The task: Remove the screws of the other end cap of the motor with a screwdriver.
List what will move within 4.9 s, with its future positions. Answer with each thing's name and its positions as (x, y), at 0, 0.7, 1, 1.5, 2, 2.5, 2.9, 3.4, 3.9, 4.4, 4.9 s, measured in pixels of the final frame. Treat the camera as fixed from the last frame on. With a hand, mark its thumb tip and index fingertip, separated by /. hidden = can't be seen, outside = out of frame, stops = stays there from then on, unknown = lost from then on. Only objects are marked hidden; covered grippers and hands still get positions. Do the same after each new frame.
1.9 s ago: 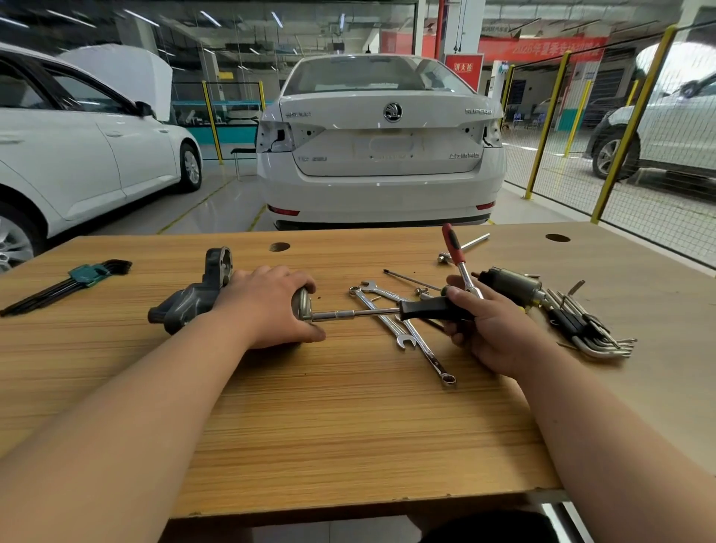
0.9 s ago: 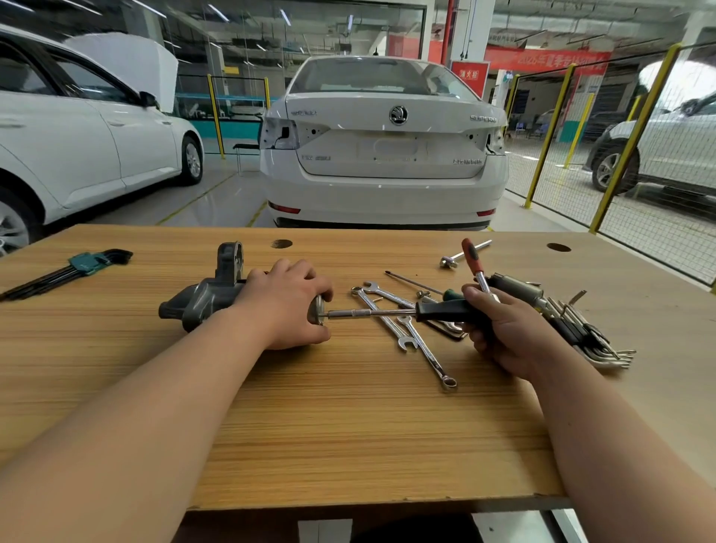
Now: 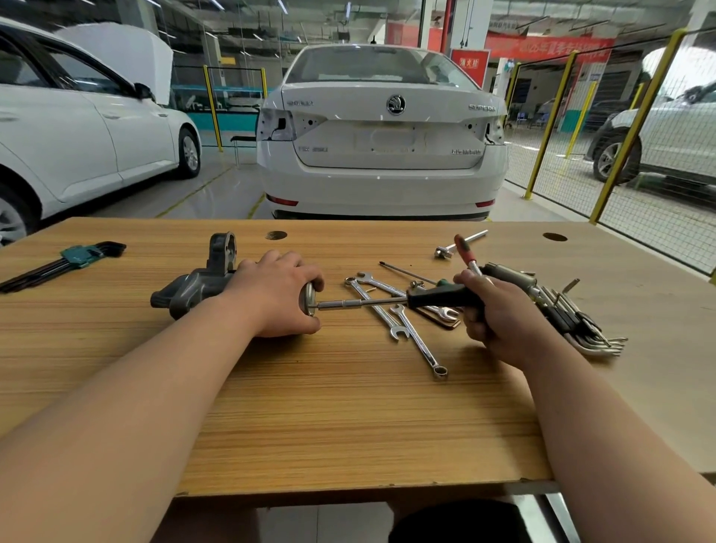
black socket screwdriver with red ratchet handle: (434, 297) (433, 302) (434, 291) (434, 300) (435, 309) (434, 307) (434, 316) (435, 307) (434, 301) (435, 300) (434, 313)
left hand: (325, 322)/(326, 282) (331, 324)/(325, 283) (333, 320)/(325, 282) (331, 317)/(325, 282) (333, 316)/(325, 283) (331, 317)/(324, 281) (332, 319)/(324, 283) (346, 303)/(325, 284) (346, 308)/(321, 284) (342, 316)/(322, 285) (333, 314)/(323, 285)
right hand: (459, 274)/(448, 287) (454, 290)/(448, 278) (462, 289)/(459, 268) (456, 307)/(453, 279) (458, 277)/(449, 302) (452, 299)/(449, 284) (451, 290)/(447, 301) (455, 292)/(453, 283) (466, 272)/(453, 301) (458, 302)/(456, 283) (467, 270)/(458, 304)

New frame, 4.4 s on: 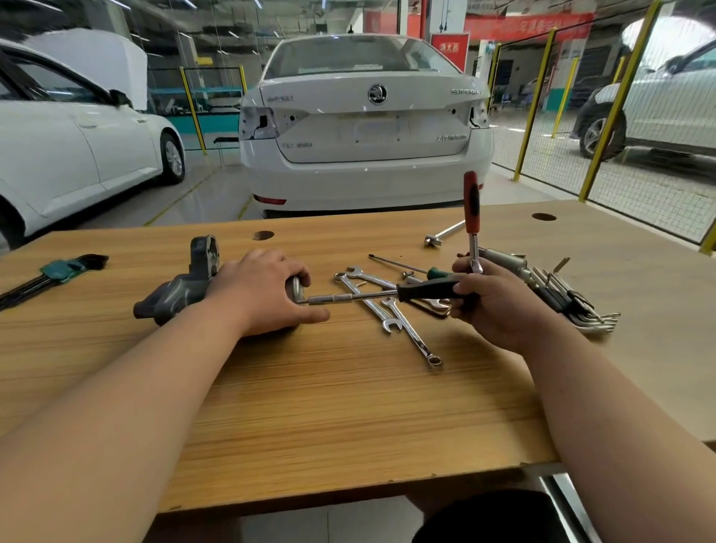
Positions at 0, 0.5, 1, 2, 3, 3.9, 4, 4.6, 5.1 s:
left hand: (332, 314)/(310, 283) (323, 312)/(312, 282) (332, 304)/(309, 284) (331, 315)/(310, 282) (331, 308)/(310, 283) (318, 319)/(313, 278) (314, 321)/(312, 276) (295, 316)/(299, 303) (293, 320)/(294, 304)
right hand: (448, 290)/(445, 271) (456, 257)/(449, 291) (446, 283)/(439, 264) (455, 261)/(441, 282) (453, 267)/(443, 292) (447, 266)/(434, 268) (446, 267)/(431, 278) (440, 282)/(431, 278) (462, 268)/(456, 268)

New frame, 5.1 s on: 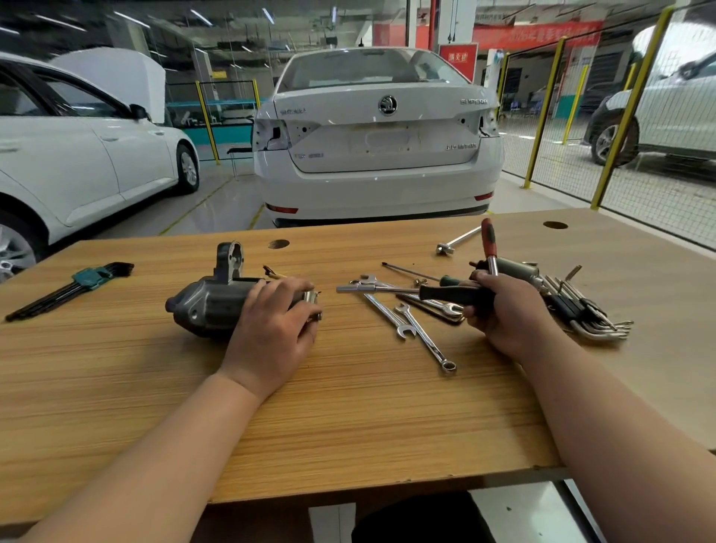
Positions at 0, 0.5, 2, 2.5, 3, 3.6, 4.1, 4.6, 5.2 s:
black socket screwdriver with red ratchet handle: (445, 294) (438, 305) (433, 306) (435, 301) (434, 304) (433, 305) (434, 303) (433, 301) (434, 308)
left hand: (311, 326)/(312, 310) (327, 318)/(300, 270) (327, 300)/(300, 271) (331, 302)/(301, 267) (333, 320)/(305, 269) (335, 301)/(306, 272) (317, 282)/(315, 269) (345, 301)/(321, 276) (346, 313)/(321, 275)
right hand: (474, 276)/(468, 276) (461, 283)/(455, 283) (452, 296)/(446, 279) (458, 270)/(446, 290) (452, 301)/(446, 282) (453, 281)/(447, 291) (459, 273)/(448, 280) (452, 301)/(447, 271) (468, 266)/(451, 291)

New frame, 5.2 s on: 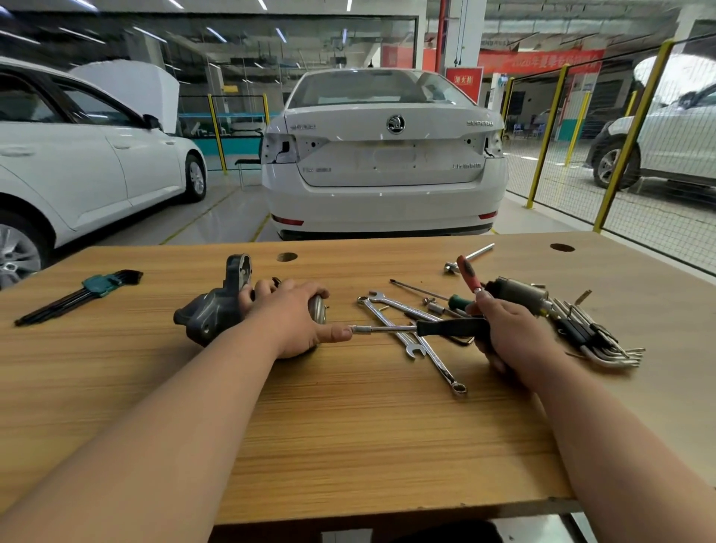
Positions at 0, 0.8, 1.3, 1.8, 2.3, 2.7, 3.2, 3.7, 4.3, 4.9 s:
left hand: (356, 330)/(331, 291) (356, 314)/(327, 286) (356, 319)/(329, 292) (353, 335)/(323, 283) (345, 333)/(321, 277) (341, 333)/(324, 281) (346, 308)/(322, 283) (346, 323)/(323, 289) (348, 337)/(324, 288) (349, 325)/(322, 288)
right hand: (479, 287)/(461, 312) (471, 316)/(463, 290) (468, 286)/(455, 312) (463, 315)/(458, 300) (473, 289)/(457, 310) (467, 331)/(454, 304) (467, 307)/(457, 302) (465, 306)/(458, 297) (462, 310)/(457, 302) (467, 298)/(462, 296)

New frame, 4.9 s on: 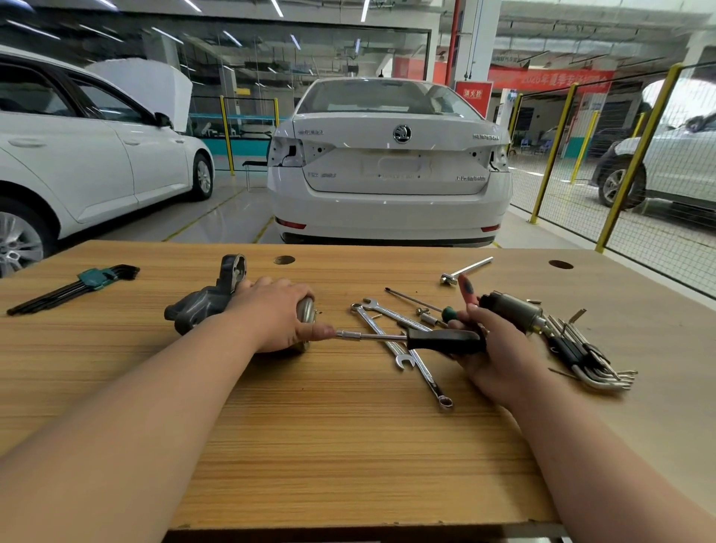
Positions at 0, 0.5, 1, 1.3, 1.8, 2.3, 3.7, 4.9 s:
left hand: (339, 332)/(315, 293) (338, 341)/(316, 294) (334, 350)/(316, 290) (340, 326)/(316, 289) (340, 333)/(315, 293) (335, 346)/(318, 290) (340, 335)/(316, 292) (321, 296)/(319, 292)
right hand: (459, 311)/(455, 309) (460, 299)/(447, 320) (450, 325)/(446, 303) (452, 328)/(447, 307) (466, 295)/(451, 318) (455, 316)/(449, 308) (460, 304)/(450, 321) (458, 328)/(455, 300)

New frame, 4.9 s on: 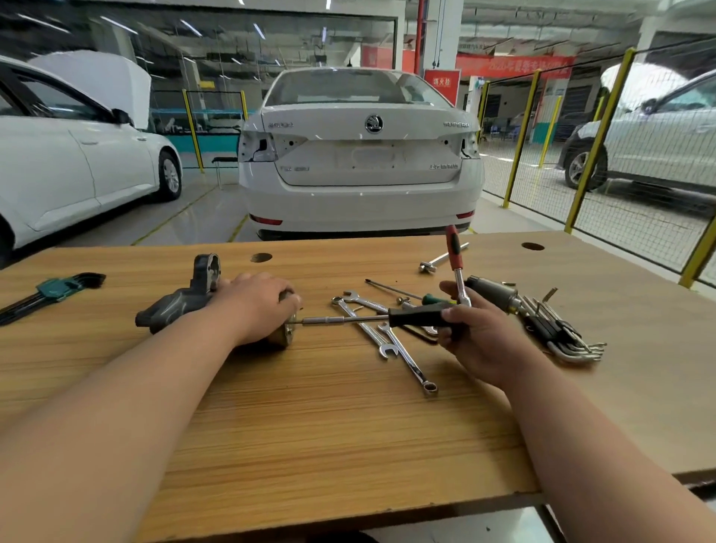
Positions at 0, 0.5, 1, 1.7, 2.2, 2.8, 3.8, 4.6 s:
left hand: (300, 291)/(298, 288) (299, 289)/(304, 288) (303, 295)/(303, 284) (304, 337)/(283, 277) (309, 339)/(300, 286) (309, 330)/(299, 284) (311, 312)/(299, 286) (307, 304)/(302, 281)
right hand: (438, 314)/(433, 287) (438, 296)/(433, 298) (440, 285)/(427, 300) (438, 292)/(424, 288) (441, 315)/(432, 289) (444, 307)/(433, 291) (439, 301)/(433, 297) (443, 290)/(436, 305)

